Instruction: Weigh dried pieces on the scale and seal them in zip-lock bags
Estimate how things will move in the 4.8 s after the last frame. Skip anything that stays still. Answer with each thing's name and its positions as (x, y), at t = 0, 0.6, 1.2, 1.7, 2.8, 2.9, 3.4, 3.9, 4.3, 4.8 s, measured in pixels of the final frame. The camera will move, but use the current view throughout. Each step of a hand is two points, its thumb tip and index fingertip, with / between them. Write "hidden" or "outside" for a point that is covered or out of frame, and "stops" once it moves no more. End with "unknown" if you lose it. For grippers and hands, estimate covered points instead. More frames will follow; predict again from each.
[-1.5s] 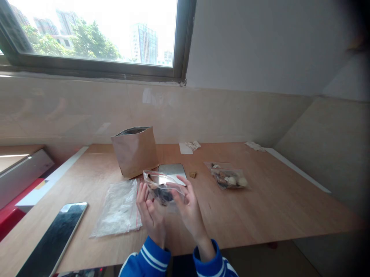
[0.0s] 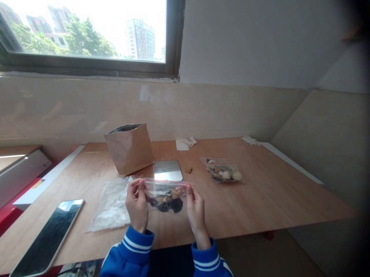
left hand: (144, 182)/(144, 182) (151, 186)/(152, 184) (150, 189)/(150, 188) (151, 189)/(152, 188) (155, 192)/(156, 191) (155, 192)/(156, 192) (157, 193)/(158, 190) (159, 195)/(159, 194) (162, 196)/(162, 193) (163, 198)/(163, 197)
right hand: (189, 186)/(178, 187) (189, 185)/(184, 184) (193, 187)/(188, 187) (194, 187)/(186, 188) (183, 192)/(182, 191) (184, 192)/(182, 191) (182, 193)/(180, 187) (178, 195)/(176, 195) (179, 196)/(174, 194) (175, 197)/(174, 198)

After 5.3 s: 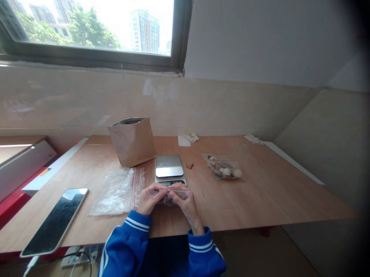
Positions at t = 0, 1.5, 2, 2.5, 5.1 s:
clear zip-lock bag of dark dried pieces: (168, 197) (178, 198) (223, 186) (231, 180) (226, 181)
brown paper pouch with red label: (133, 142) (133, 142) (133, 142) (133, 142) (141, 173)
left hand: (167, 191)/(167, 192) (160, 185)/(168, 196) (148, 182)/(161, 181) (131, 163)/(108, 152) (127, 167)/(126, 161)
right hand: (171, 192)/(168, 190) (196, 184)/(187, 188) (240, 165)/(231, 167) (221, 174)/(229, 168) (137, 183)/(132, 177)

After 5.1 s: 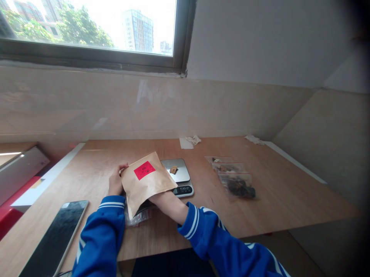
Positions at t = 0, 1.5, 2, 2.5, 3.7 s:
brown paper pouch with red label: (146, 181) (142, 169) (141, 166) (140, 163) (140, 162)
handful of dark dried pieces: hidden (161, 176) (175, 173) stops
right hand: (143, 192)/(137, 186) (165, 179)/(159, 171) (181, 176)/(175, 167) (180, 177)/(174, 166) (174, 174)/(174, 169)

